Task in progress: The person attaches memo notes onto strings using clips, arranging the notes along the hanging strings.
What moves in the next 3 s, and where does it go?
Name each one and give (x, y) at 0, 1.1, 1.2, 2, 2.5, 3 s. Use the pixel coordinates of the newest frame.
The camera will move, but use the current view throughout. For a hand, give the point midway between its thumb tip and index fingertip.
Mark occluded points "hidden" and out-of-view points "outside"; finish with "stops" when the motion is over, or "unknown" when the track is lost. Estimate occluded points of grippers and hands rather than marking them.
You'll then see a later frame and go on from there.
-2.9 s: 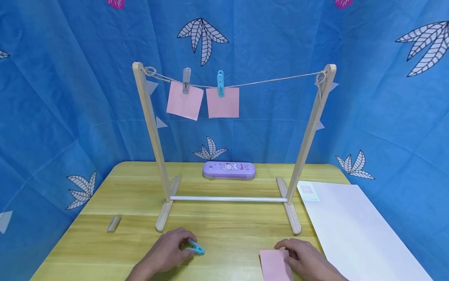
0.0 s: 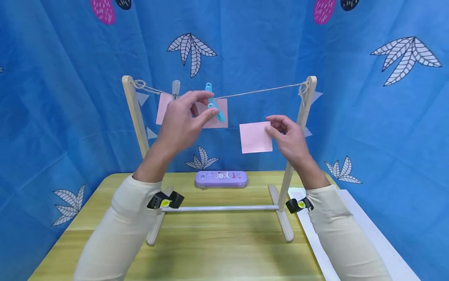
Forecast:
blue clothespin: (217, 111) (240, 87) (240, 86) (243, 90) (245, 94) (245, 95)
pink memo note: (256, 137) (249, 114) stops
left hand: (217, 104) (242, 78) (243, 77) (247, 81) (249, 86) (247, 86)
right hand: (267, 123) (260, 101) (260, 100) (257, 98) stops

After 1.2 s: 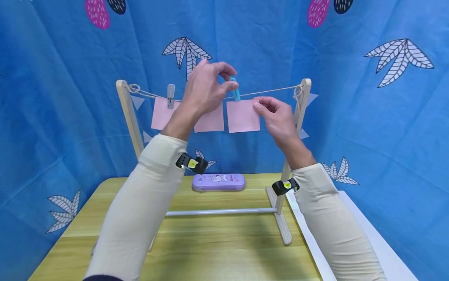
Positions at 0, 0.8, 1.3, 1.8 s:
blue clothespin: (235, 89) (238, 93) (240, 97) (240, 98)
left hand: (238, 80) (242, 84) (244, 88) (242, 89)

